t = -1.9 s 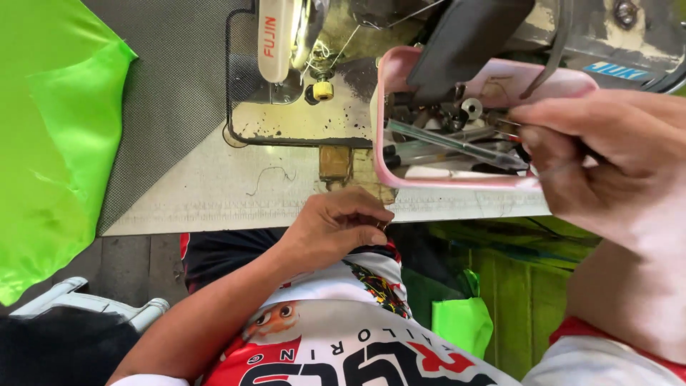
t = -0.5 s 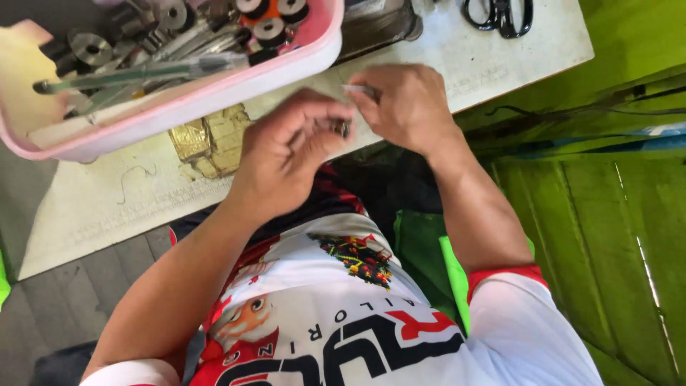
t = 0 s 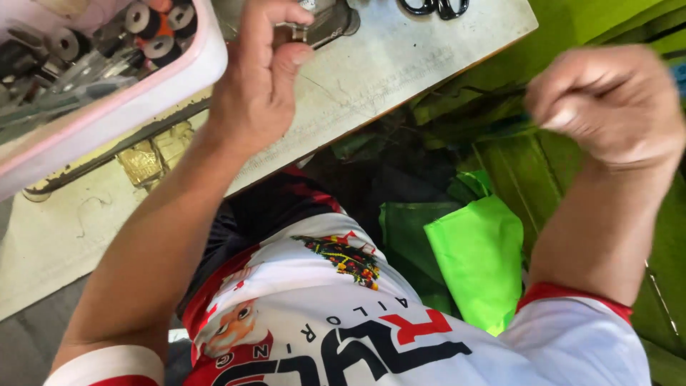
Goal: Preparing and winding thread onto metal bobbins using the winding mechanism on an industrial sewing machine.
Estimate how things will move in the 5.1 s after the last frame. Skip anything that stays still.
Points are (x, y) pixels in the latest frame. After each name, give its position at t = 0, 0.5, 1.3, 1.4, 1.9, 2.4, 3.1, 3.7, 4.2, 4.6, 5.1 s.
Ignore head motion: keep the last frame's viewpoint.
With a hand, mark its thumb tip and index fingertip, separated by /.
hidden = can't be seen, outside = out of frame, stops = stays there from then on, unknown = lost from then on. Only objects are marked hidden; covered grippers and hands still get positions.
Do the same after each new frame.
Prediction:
metal bobbin: (299, 33) (284, 28) (370, 66) (357, 60) (385, 72) (353, 50) (339, 52) (341, 43) (339, 44) (341, 20) outside
thin metal rod tool: (417, 70) (611, 41) (402, 74) (428, 54) (420, 25) hidden hidden outside outside outside outside
left hand: (306, 40)/(311, 19) (291, 34)/(273, 1) (362, 68)/(378, 64) (354, 59)/(370, 61) (392, 91)/(388, 64) (360, 71)/(353, 29) (343, 65)/(341, 33) (347, 60)/(333, 18) (347, 63)/(334, 22) (339, 30)/outside outside
right hand: (540, 99)/(537, 110) (528, 87)/(506, 98) (378, 88)/(378, 106) (394, 70)/(403, 81) (377, 35)/(385, 45) (362, 69)/(372, 75) (356, 45)/(365, 62) (345, 3)/(356, 27) (333, 8)/(354, 33) (419, 16)/(382, 2) outside

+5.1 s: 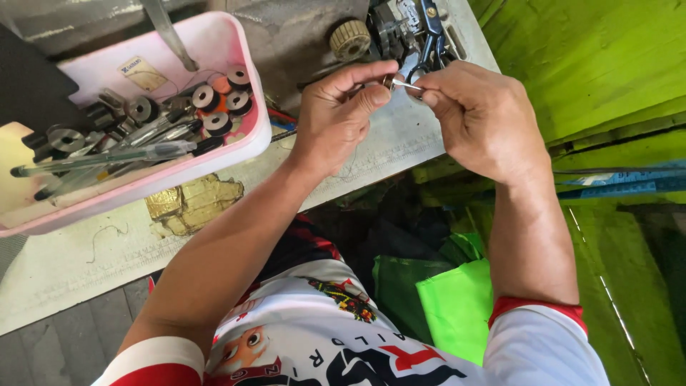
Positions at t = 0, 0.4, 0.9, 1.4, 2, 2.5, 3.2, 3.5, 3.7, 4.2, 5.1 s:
metal bobbin: (389, 81) (402, 83) (411, 17) outside stops
thin metal rod tool: (407, 85) (385, 82) (398, 13) outside stops
left hand: (387, 93)/(392, 64) (409, 87)/(399, 57) (384, 44)/(386, 26) (383, 79)/(396, 107) (383, 95)/(391, 116) (387, 112)/(396, 119) (382, 115)/(391, 124) stops
right hand: (429, 89)/(418, 88) (417, 81)/(414, 71) (432, 9)/(428, 25) outside outside outside stops

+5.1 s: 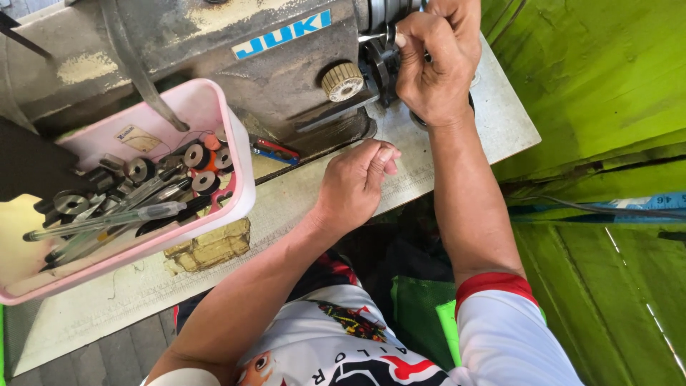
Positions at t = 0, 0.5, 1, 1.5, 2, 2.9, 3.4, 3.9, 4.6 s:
metal bobbin: (390, 35) (390, 34) (389, 36) (389, 35) (389, 35) (390, 36) (390, 36) (390, 37) (412, 45)
thin metal rod tool: (375, 36) (375, 36) (374, 37) (374, 36) (374, 37) (375, 38) (375, 38) (375, 39) (397, 45)
left hand: (383, 150)/(396, 159) (386, 152)/(398, 158) (387, 153)/(400, 159) (387, 154)/(399, 160) (385, 154)/(398, 159) (384, 154)/(397, 159) (382, 152)/(397, 152) (383, 150)/(397, 143) (376, 192)/(399, 186)
right hand: (410, 22)/(403, 36) (410, 22)/(403, 35) (410, 24)/(403, 37) (409, 24)/(403, 34) (410, 24)/(404, 36) (409, 24)/(403, 37) (408, 25)/(403, 38) (410, 25)/(404, 36) (429, 47)/(421, 32)

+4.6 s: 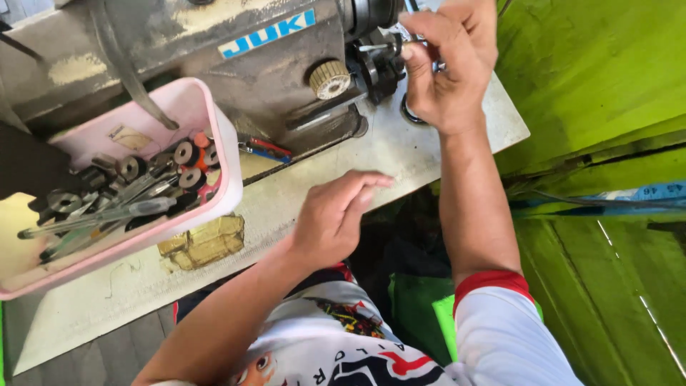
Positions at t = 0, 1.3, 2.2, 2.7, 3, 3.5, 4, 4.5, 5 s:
metal bobbin: (394, 45) (390, 139) (385, 134) (385, 127) (378, 124) (400, 122) (390, 152) (420, 123) (406, 128)
thin metal rod tool: (379, 46) (372, 143) (373, 137) (367, 125) (361, 112) (396, 118) (376, 147) (413, 122) (393, 108)
left hand: (365, 189)/(387, 183) (346, 160)/(349, 164) (319, 138)/(328, 144) (367, 155)/(352, 103) (358, 115)/(367, 100) (355, 126)/(355, 131) (364, 111)/(368, 129) (363, 156)/(366, 169) (348, 136)/(358, 145)
right hand: (410, 47)/(402, 33) (398, 135)/(397, 124) (393, 125)/(396, 132) (392, 130)/(398, 129) (380, 133)/(385, 130) (404, 126)/(407, 125) (395, 150)/(396, 156) (422, 130)/(422, 142) (413, 130)/(406, 142)

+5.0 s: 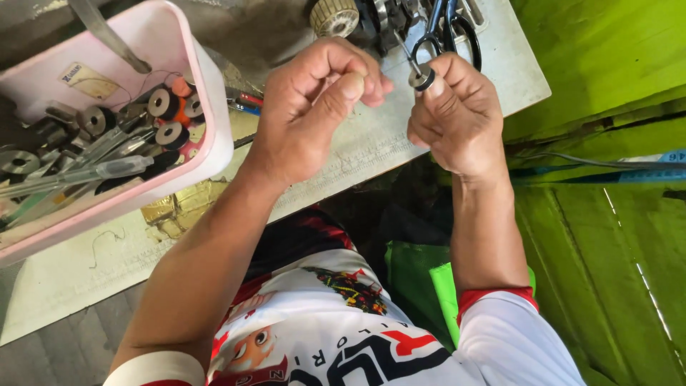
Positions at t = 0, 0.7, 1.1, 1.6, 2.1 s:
metal bobbin: (422, 78) (414, 101) hidden hidden hidden
thin metal rod tool: (408, 54) (390, 94) (386, 96) (400, 84) (363, 80)
left hand: (359, 82)/(369, 96) (389, 104)/(378, 36) (367, 79)/(373, 92) (350, 85)/(352, 95) (325, 68)/(334, 95)
right hand: (431, 80)/(421, 96) (424, 100)/(425, 109) (388, 116)/(382, 87) (443, 84)/(445, 82) (418, 104)/(417, 109)

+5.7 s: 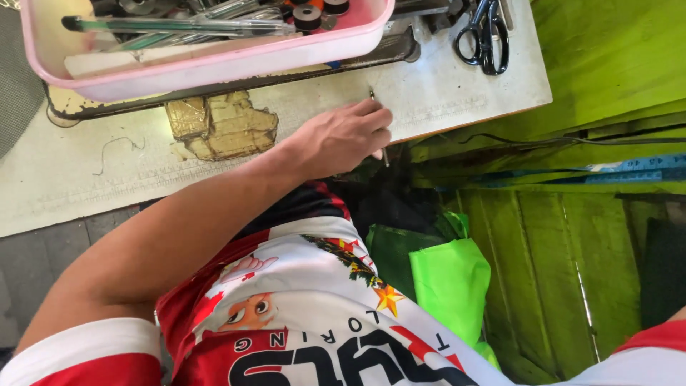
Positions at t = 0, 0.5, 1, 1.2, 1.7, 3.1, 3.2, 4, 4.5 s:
metal bobbin: hidden hidden hidden (505, 78) hidden (421, 88) (420, 77) (448, 85) (457, 91)
thin metal rod tool: (379, 129) (124, 238) hidden hidden hidden (473, 58) (470, 76) (495, 84) (493, 70)
left hand: (380, 149)/(378, 141) (82, 254)/(77, 239) outside (267, 230)/(288, 227) (429, 96)/(454, 86) (427, 93)/(429, 76) (429, 90)/(427, 69) (434, 90)/(440, 83) (450, 108)/(445, 89)

